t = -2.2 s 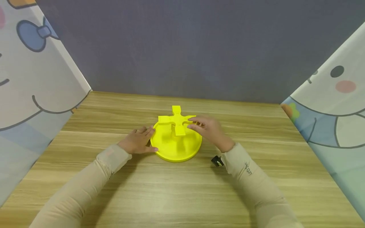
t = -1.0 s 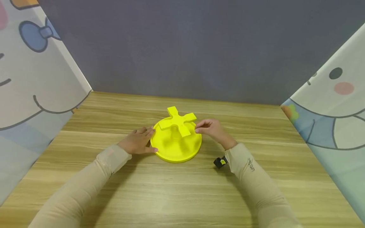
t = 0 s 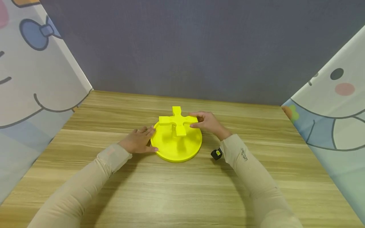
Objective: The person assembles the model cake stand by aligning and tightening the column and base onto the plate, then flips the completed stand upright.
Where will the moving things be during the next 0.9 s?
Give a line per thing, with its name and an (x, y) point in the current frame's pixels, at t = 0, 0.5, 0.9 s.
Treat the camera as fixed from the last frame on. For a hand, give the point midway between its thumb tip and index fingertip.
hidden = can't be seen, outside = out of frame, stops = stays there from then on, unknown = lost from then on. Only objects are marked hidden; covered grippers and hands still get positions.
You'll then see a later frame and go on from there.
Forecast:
right hand: (189, 121) (188, 126) (187, 134)

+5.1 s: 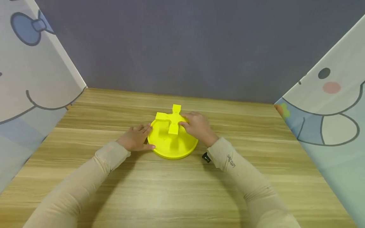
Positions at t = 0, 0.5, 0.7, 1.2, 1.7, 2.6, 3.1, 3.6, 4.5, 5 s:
yellow round plate: (173, 139) (173, 139) (173, 139) (173, 139) (173, 139) (173, 139) (173, 138) (173, 139) (173, 135) (175, 129)
yellow cross-shaped base with column: (175, 118) (175, 118) (175, 118) (175, 118) (175, 118) (175, 118) (175, 118) (175, 119) (176, 116) (177, 107)
right hand: (178, 120) (178, 120) (179, 120) (199, 104) (203, 115) (193, 132) (193, 132) (194, 132) (195, 128) (198, 124)

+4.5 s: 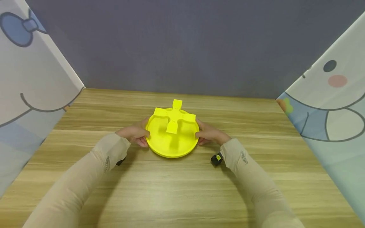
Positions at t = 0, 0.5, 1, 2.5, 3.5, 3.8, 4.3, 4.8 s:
yellow round plate: (172, 134) (173, 129) (174, 127) (172, 124) (174, 120) stops
yellow cross-shaped base with column: (175, 115) (175, 106) (175, 103) (175, 94) (180, 94) hidden hidden hidden
left hand: (146, 129) (146, 123) (145, 121) (145, 116) (138, 107) (141, 110) stops
right hand: (195, 127) (198, 122) (200, 120) (201, 125) (202, 131) (202, 128) (202, 120) (202, 118)

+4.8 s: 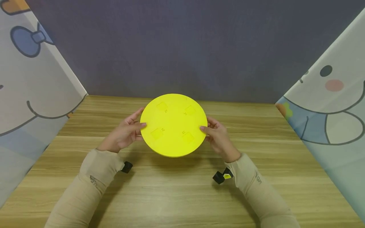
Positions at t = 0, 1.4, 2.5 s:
yellow round plate: (173, 125) (171, 117) (170, 120)
right hand: (201, 122) (199, 113) (197, 117)

